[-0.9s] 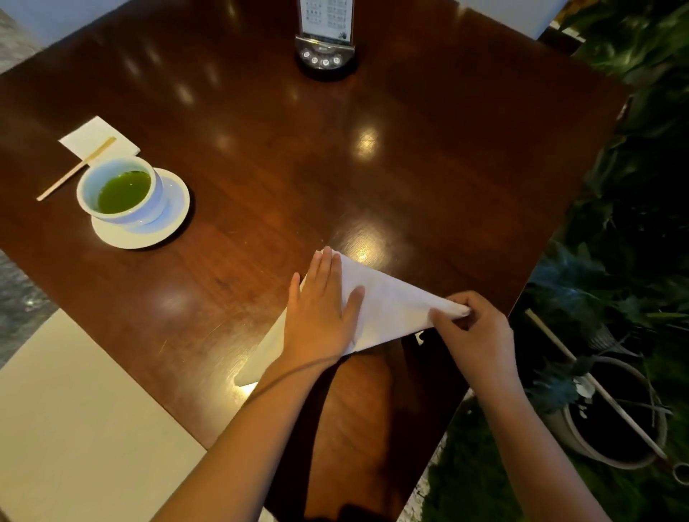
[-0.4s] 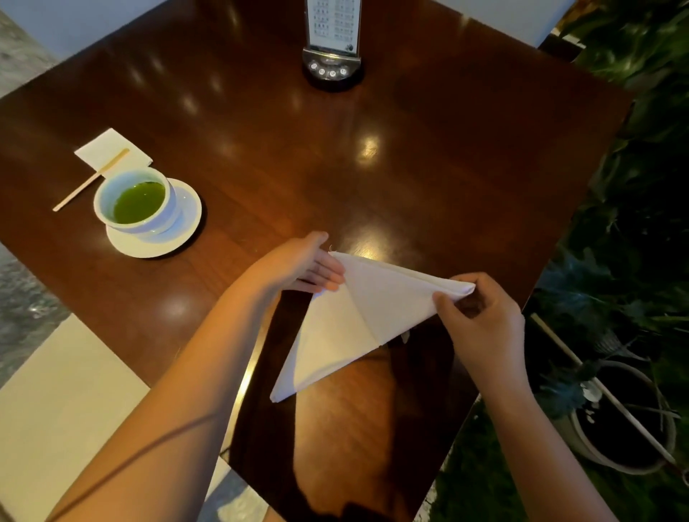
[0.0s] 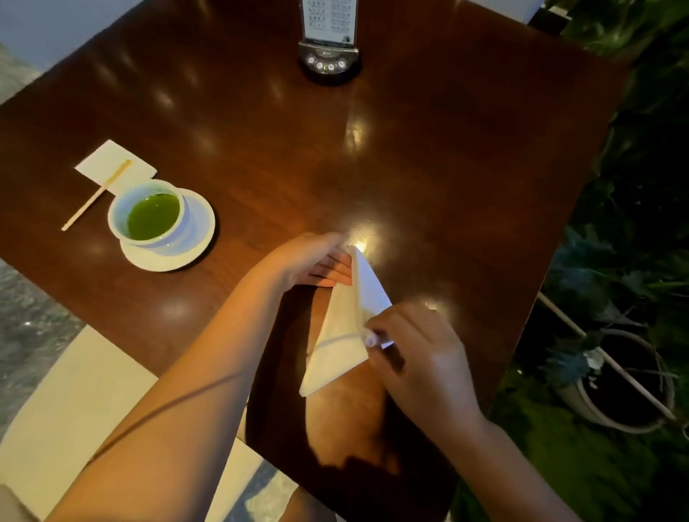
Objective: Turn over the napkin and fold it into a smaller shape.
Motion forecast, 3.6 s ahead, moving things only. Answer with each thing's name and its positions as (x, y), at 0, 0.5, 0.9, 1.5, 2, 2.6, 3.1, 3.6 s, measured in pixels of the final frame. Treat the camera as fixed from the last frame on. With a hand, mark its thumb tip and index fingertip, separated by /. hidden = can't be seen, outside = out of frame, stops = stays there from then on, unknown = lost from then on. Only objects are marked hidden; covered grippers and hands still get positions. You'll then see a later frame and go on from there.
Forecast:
large white triangular folded napkin: (351, 319) (350, 318) (346, 320) (336, 307) (335, 306) (337, 320) (296, 308) (238, 270)
left hand: (350, 237)/(355, 266) (343, 263)/(343, 265) (342, 265)/(340, 255) (341, 362)/(329, 323) (347, 367)/(331, 317) (344, 412)/(344, 358) (296, 381)/(301, 342) (244, 337)/(246, 299)
right hand: (369, 333)/(370, 326) (319, 422)/(314, 373) (308, 390)/(304, 371) (333, 309)/(336, 271) (335, 308)/(340, 270) (355, 351)/(340, 322) (309, 340)/(302, 310) (254, 300)/(236, 267)

